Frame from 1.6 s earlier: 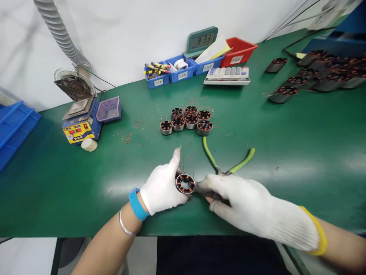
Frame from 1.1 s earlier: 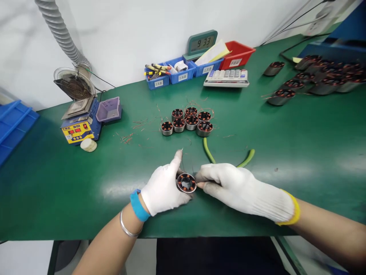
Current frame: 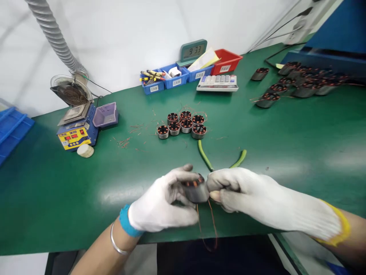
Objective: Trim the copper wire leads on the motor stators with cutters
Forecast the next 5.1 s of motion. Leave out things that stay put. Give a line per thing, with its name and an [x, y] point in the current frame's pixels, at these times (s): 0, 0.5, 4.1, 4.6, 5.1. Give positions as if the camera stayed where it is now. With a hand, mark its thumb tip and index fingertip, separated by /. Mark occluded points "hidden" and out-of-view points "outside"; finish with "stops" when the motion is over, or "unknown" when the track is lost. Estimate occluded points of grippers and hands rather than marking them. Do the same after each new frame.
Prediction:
copper-wound motor stator: [196, 189] [193, 188] [199, 199] [195, 201] [190, 195]
left hand: [207, 221]/[195, 194] [205, 207]/[190, 188] [194, 185]/[193, 196] [210, 214]/[208, 204] [195, 195]/[195, 183]
right hand: [210, 196]/[217, 201] [210, 198]/[213, 205] [214, 203]/[222, 209] [215, 199]/[219, 208] [226, 188]/[216, 174]

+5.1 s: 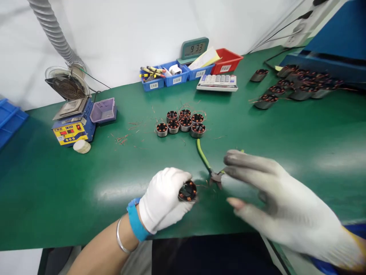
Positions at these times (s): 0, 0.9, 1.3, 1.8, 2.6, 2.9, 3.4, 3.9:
copper-wound motor stator: [187, 192] [179, 187] [181, 189] [172, 184] [171, 180] [172, 182] [172, 183] [169, 181]
green-handled cutters: [214, 173] [214, 173] [214, 173] [217, 174] [201, 174] [203, 163] stops
left hand: [192, 192]/[192, 180] [188, 188]/[182, 178] [187, 192]/[182, 178] [180, 194]/[173, 178] [177, 179]/[175, 174] [176, 180]/[175, 176] [174, 180]/[176, 183] [176, 179]/[175, 175]

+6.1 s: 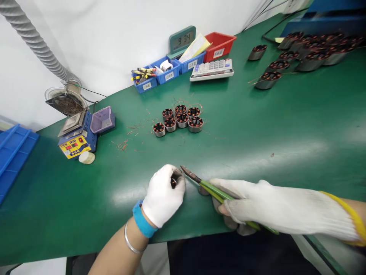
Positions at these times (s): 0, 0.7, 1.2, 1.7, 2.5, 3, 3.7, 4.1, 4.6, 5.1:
copper-wound motor stator: [174, 181] [167, 191] [167, 191] [167, 191] [167, 191] [218, 138] [304, 78] stops
green-handled cutters: [206, 186] [213, 181] [214, 187] [208, 197] [202, 175] [201, 177] [201, 177] [200, 177] [230, 159] [230, 159]
copper-wound motor stator: [196, 125] [196, 125] [196, 125] [196, 125] [196, 125] [196, 125] [183, 146] [179, 189] [181, 191] [183, 191]
left hand: [178, 178]/[179, 180] [160, 172]/[148, 161] [168, 182]/[171, 187] [173, 173]/[175, 176] [133, 156]/[136, 153] [148, 154]/[146, 152] [165, 169]/[154, 147] [179, 200]/[181, 176] [170, 174]/[173, 180] [169, 178]/[160, 153]
right hand: [218, 211]/[207, 199] [221, 199]/[207, 192] [228, 212]/[216, 211] [221, 224]/[207, 214] [205, 190]/[203, 172] [220, 146]/[222, 141] [184, 153]/[180, 149] [211, 191]/[199, 166] [182, 203]/[183, 182] [192, 206]/[185, 181]

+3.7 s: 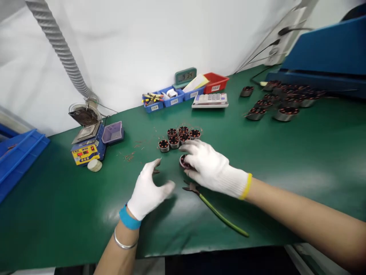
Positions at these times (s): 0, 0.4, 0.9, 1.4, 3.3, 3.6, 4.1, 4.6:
green-handled cutters: [201, 196] [201, 192] [225, 175] stops
copper-wound motor stator: [186, 162] [182, 203] [183, 204] [185, 205] [186, 209] [189, 212] [191, 211] [195, 211]
left hand: [170, 181]/[160, 160] [181, 214]/[183, 189] [173, 186]/[176, 192] [172, 190]/[165, 166] [193, 216]/[195, 205] [198, 219]/[195, 208] [197, 215]/[195, 212] [196, 208]/[196, 213]
right hand: [186, 168]/[183, 164] [211, 208]/[200, 182] [184, 217]/[185, 196] [193, 221]/[187, 195] [226, 221]/[230, 231] [217, 228]/[217, 233] [202, 201]/[204, 210] [205, 207]/[207, 216]

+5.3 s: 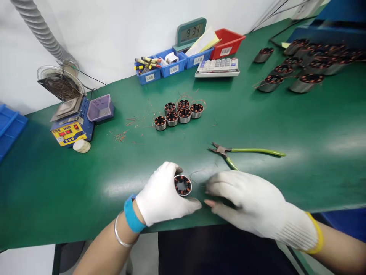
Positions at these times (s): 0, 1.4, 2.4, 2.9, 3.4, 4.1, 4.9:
copper-wound motor stator: [182, 186] [191, 184] [197, 205] [193, 187] [192, 187] [189, 189] [175, 177]
left hand: [191, 199]/[181, 176] [205, 203]/[202, 189] [201, 193]/[201, 199] [195, 191]/[192, 187] [197, 197]/[188, 189] [182, 193]/[189, 186] [183, 186]/[174, 154]
right hand: [211, 198]/[210, 196] [205, 198]/[218, 201] [206, 206]/[221, 209] [202, 186]/[210, 195] [209, 187]/[205, 172] unknown

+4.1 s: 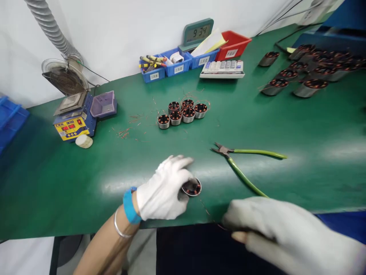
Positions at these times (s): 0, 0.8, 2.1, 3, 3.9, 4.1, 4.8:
copper-wound motor stator: [191, 187] [178, 175] [183, 179] [185, 181] [186, 181] [186, 180] [201, 194]
left hand: [185, 191]/[192, 184] [185, 184]/[177, 152] [183, 186]/[183, 150] [186, 187]/[185, 151] [188, 189]/[186, 152] [190, 188]/[187, 152] [203, 212]/[207, 219]

